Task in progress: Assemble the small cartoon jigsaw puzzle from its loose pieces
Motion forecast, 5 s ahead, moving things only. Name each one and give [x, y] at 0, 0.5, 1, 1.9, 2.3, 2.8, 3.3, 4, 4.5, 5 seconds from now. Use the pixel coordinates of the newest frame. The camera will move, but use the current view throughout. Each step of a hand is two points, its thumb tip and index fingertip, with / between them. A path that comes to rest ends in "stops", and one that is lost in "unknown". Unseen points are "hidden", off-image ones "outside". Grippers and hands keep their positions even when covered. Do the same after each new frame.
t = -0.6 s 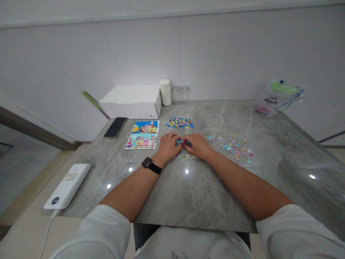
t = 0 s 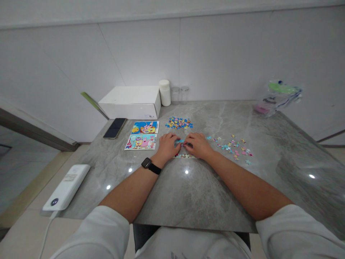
turquoise puzzle edge strip: [181, 142] [181, 142] [181, 142] [182, 141] [192, 141] stops
left hand: [180, 144]/[180, 140] [180, 144]/[180, 140] [180, 144]/[180, 140] [180, 143]/[180, 140] [180, 142]/[180, 140] [178, 140]/[180, 138] [177, 138]/[179, 137] stops
right hand: [185, 146]/[184, 145] [185, 146]/[183, 145] [184, 145]/[183, 145] [185, 144]/[183, 143] [193, 129]/[189, 130] [234, 121]/[231, 122] [241, 137]/[239, 138] [228, 141]/[226, 140] [221, 140]/[218, 138] [220, 137]/[224, 138]

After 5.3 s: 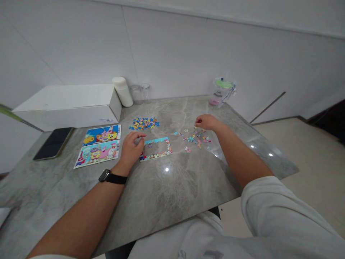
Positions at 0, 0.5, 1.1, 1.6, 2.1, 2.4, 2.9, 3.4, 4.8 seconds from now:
yellow puzzle piece: hidden hidden hidden [196, 128] [184, 122] [160, 126] [152, 139] [151, 138] [169, 133]
left hand: [142, 139]/[145, 137] [143, 139]/[145, 138] [143, 139]/[146, 137] [144, 139]/[147, 137] [145, 139]/[149, 138] [148, 138]/[150, 138] [151, 140]/[151, 141] [151, 140]/[151, 142] [147, 137]/[149, 139]
right hand: [195, 125]/[196, 126] [203, 136]/[200, 134] [206, 128]/[204, 126] [199, 130]/[196, 128] [184, 124]/[183, 123] [160, 127]/[159, 127] [156, 139]/[154, 138] [153, 139]/[152, 137] [184, 118]/[184, 118]

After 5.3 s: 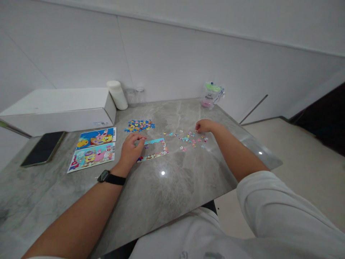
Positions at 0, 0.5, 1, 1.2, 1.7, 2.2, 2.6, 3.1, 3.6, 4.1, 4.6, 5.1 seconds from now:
multicolored puzzle piece: [196, 132] [193, 126] [154, 130] [156, 131] [152, 145] [150, 151] stops
left hand: [143, 138]/[145, 140] [141, 138]/[144, 140] [140, 138]/[143, 139] [137, 137]/[140, 137] [141, 146]/[143, 145] [147, 160]/[150, 158] [149, 163]/[153, 160] [150, 164]/[154, 161] [150, 164]/[153, 162] [151, 164]/[153, 161] [150, 163]/[153, 161] [150, 162]/[154, 160]
right hand: [199, 132]/[197, 131] [193, 128]/[193, 126] [155, 131]/[157, 130] [157, 131]/[157, 131] [153, 145]/[151, 145] [153, 149]/[150, 150] [153, 150]/[150, 151] [153, 151]/[150, 151] [153, 151]/[151, 150] [153, 152]/[151, 151] [155, 139]/[155, 140] [173, 116]/[173, 118]

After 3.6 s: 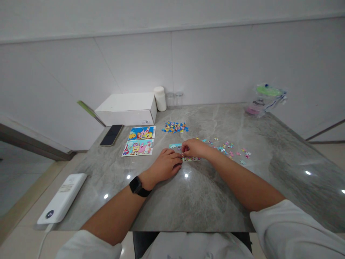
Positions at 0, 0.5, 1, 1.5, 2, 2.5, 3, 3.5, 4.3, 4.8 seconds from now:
yellow and white puzzle piece: hidden hidden hidden hidden hidden [215, 138] [200, 134] [186, 142] [182, 151] [180, 151]
left hand: [181, 167]/[184, 165] [182, 167]/[184, 164] [181, 166]/[184, 164] [181, 165]/[185, 164] [178, 159]/[182, 158] [174, 155]/[179, 153] [174, 155]/[179, 153] [176, 154]/[177, 153] [180, 165]/[184, 160] [181, 165]/[184, 161]
right hand: [184, 155]/[182, 153] [184, 155]/[183, 154] [188, 144]/[188, 144] [210, 123]/[210, 125] [221, 129]/[220, 128] [219, 141]/[215, 140] [202, 134]/[201, 134] [186, 143]/[186, 142] [184, 149]/[181, 149] [184, 150]/[180, 150]

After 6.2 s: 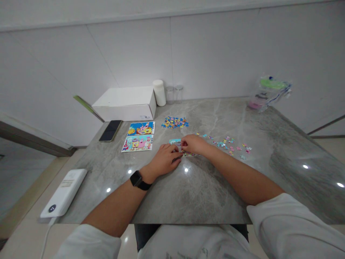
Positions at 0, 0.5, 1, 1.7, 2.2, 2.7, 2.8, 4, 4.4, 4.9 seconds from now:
pastel puzzle piece: hidden hidden hidden [225, 141] [228, 138] [185, 137] [184, 140] [182, 143] [182, 143] [181, 146]
left hand: [180, 161]/[184, 156] [180, 158]/[183, 155] [175, 149]/[175, 152] [173, 147]/[176, 149] [172, 145]/[175, 146] [174, 147]/[175, 144] [175, 148]/[176, 144] [180, 147]/[181, 141] [180, 146]/[181, 141] [180, 149]/[179, 146]
right hand: [183, 148]/[182, 147] [186, 138]/[185, 139] [207, 115]/[207, 117] [227, 142]/[224, 140] [228, 137]/[227, 137] [187, 137]/[184, 136] [185, 140]/[183, 140] [183, 142]/[181, 141] [183, 141]/[181, 141] [190, 140]/[184, 142]

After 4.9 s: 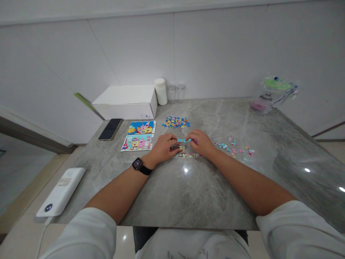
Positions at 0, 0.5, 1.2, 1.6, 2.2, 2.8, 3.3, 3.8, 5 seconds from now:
left hand: [180, 150]/[180, 146] [179, 150]/[179, 146] [181, 150]/[181, 147] [180, 150]/[181, 147] [181, 150]/[180, 148] [181, 150]/[181, 148] [180, 149]/[181, 146] [180, 149]/[181, 147] [172, 137]/[176, 132]
right hand: [191, 141]/[185, 142] [189, 146]/[183, 150] [189, 146]/[182, 150] [189, 146]/[182, 150] [188, 146]/[182, 150] [189, 146]/[183, 150] [189, 146]/[183, 150] [188, 146]/[182, 150] [214, 138]/[212, 137]

